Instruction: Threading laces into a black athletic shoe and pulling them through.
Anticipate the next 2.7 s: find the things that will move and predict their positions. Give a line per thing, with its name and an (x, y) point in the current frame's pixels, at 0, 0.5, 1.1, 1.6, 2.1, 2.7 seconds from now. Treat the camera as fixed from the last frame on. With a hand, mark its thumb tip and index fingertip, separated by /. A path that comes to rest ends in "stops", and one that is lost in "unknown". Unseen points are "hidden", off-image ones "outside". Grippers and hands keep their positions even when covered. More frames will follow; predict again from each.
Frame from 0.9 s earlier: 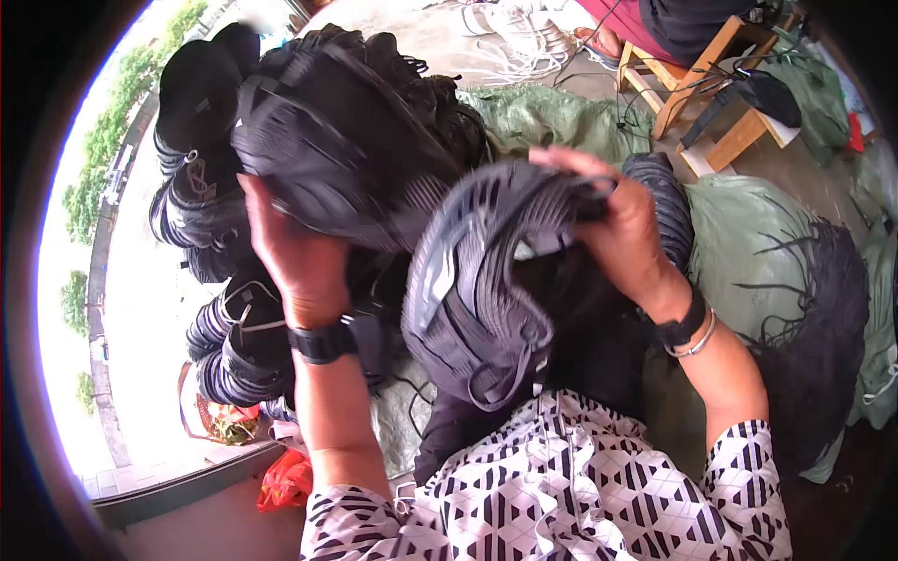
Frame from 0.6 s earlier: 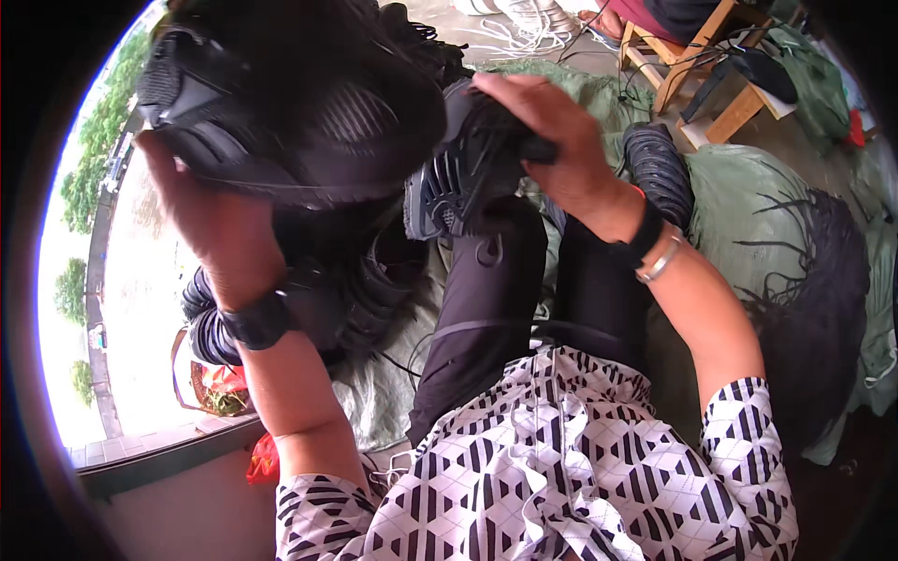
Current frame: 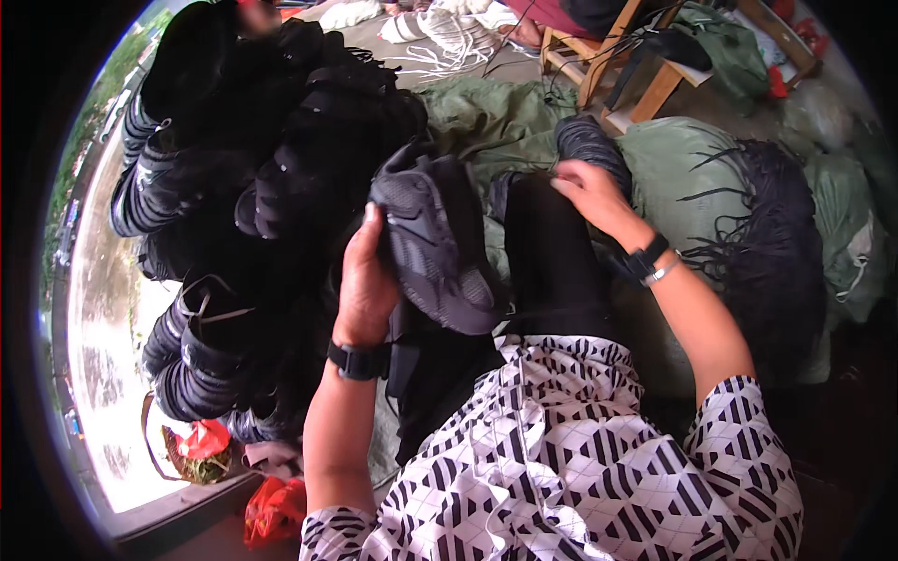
small stack of black shoe uppers: (432, 241) (433, 237) (428, 240) (424, 242) (412, 247) (433, 248)
left hand: (363, 208)/(399, 194) (365, 218)/(397, 208) (365, 225)/(392, 216) (358, 228)/(385, 218) (350, 234)/(370, 226) (414, 238)/(398, 197)
right hand: (554, 186)/(554, 181) (626, 365)/(622, 370) (629, 385)/(623, 389) (603, 385)/(595, 388) (605, 374)/(597, 375) (505, 199)/(495, 188)

